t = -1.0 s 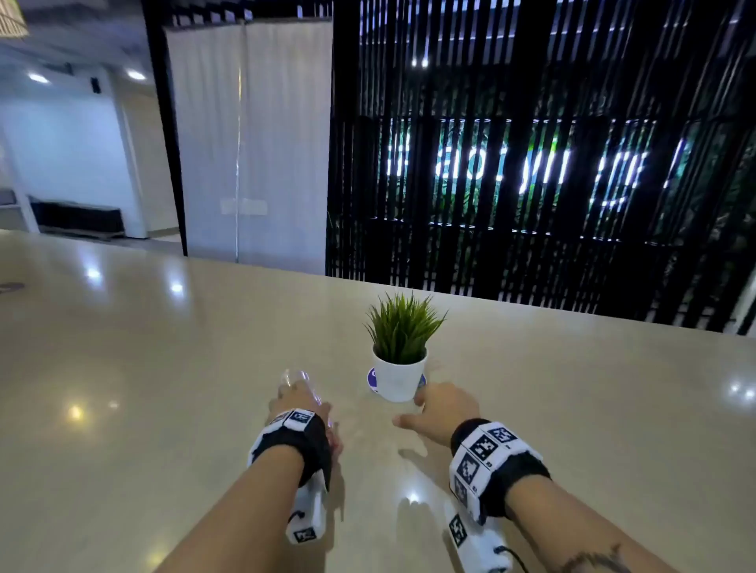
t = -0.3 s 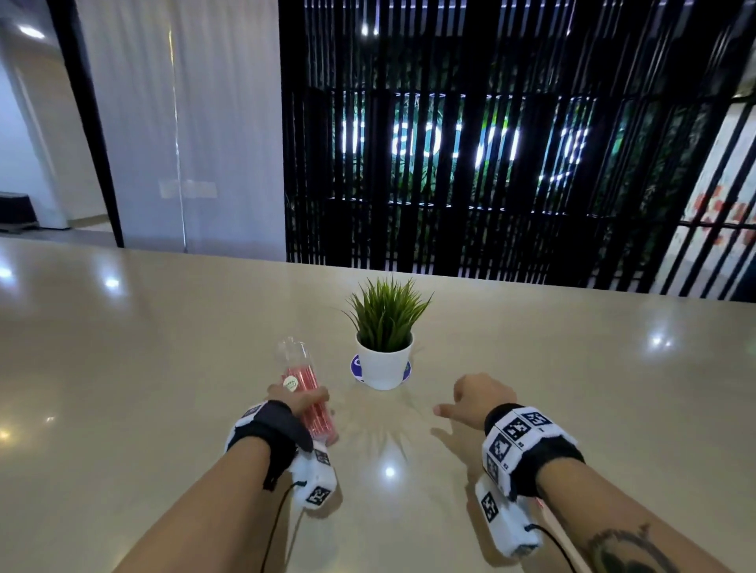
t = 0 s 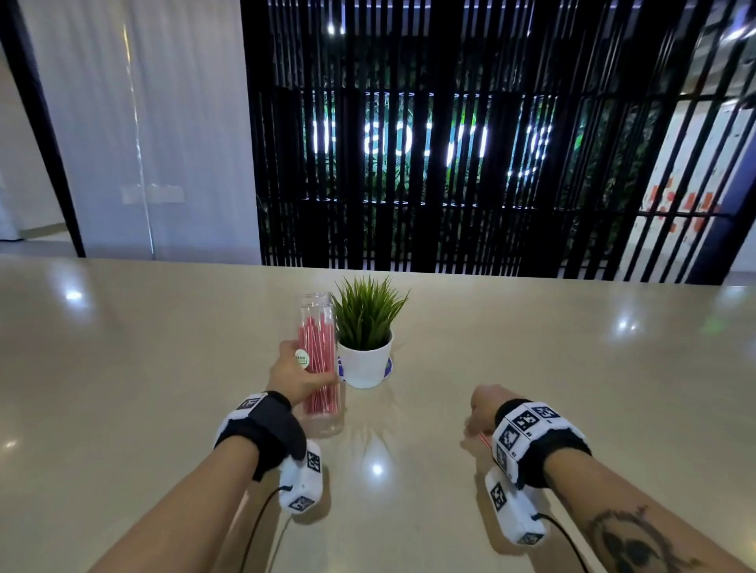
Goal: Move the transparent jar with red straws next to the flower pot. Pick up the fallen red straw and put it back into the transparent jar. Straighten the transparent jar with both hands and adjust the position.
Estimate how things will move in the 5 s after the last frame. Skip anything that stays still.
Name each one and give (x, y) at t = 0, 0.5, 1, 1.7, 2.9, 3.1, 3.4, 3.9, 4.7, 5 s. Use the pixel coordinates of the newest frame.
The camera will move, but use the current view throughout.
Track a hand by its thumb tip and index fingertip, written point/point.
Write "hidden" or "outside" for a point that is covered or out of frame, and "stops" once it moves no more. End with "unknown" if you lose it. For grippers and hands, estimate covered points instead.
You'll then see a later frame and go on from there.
transparent jar of red straws: (319, 364) (376, 365) (394, 373) (401, 374) (419, 370) (421, 369) (422, 366) (420, 367) (426, 368) (428, 345)
single red straw: (487, 442) (497, 453) (491, 455) (494, 440) (440, 277) hidden hidden hidden hidden hidden
left hand: (340, 376)/(304, 347) (394, 392)/(372, 344) (406, 400)/(390, 349) (413, 398)/(399, 349) (428, 398)/(418, 344) (431, 397)/(419, 344) (432, 397)/(419, 337) (429, 399)/(424, 338) (445, 380)/(423, 336) (442, 361)/(421, 323)
right hand: (469, 433)/(483, 428) (496, 465)/(511, 459) (519, 470)/(517, 470) (505, 454)/(511, 460) (427, 271)/(432, 305) (428, 274)/(434, 308) (442, 265)/(442, 286) (438, 339)/(415, 331) (422, 364)/(426, 333) (426, 345)/(432, 314)

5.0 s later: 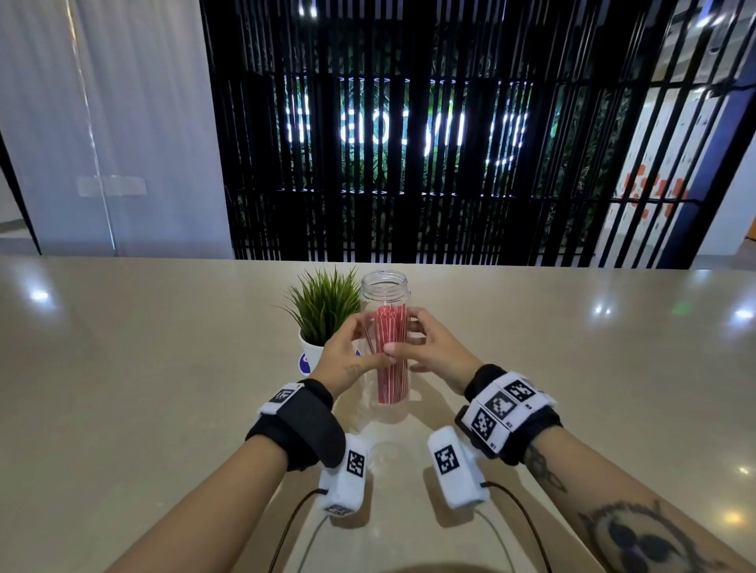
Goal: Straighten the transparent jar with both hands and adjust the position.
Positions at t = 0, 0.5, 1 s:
left hand: (400, 357)/(381, 317) (403, 337)/(387, 309) (398, 344)/(394, 318)
right hand: (383, 342)/(392, 308) (391, 337)/(408, 314) (385, 348)/(405, 327)

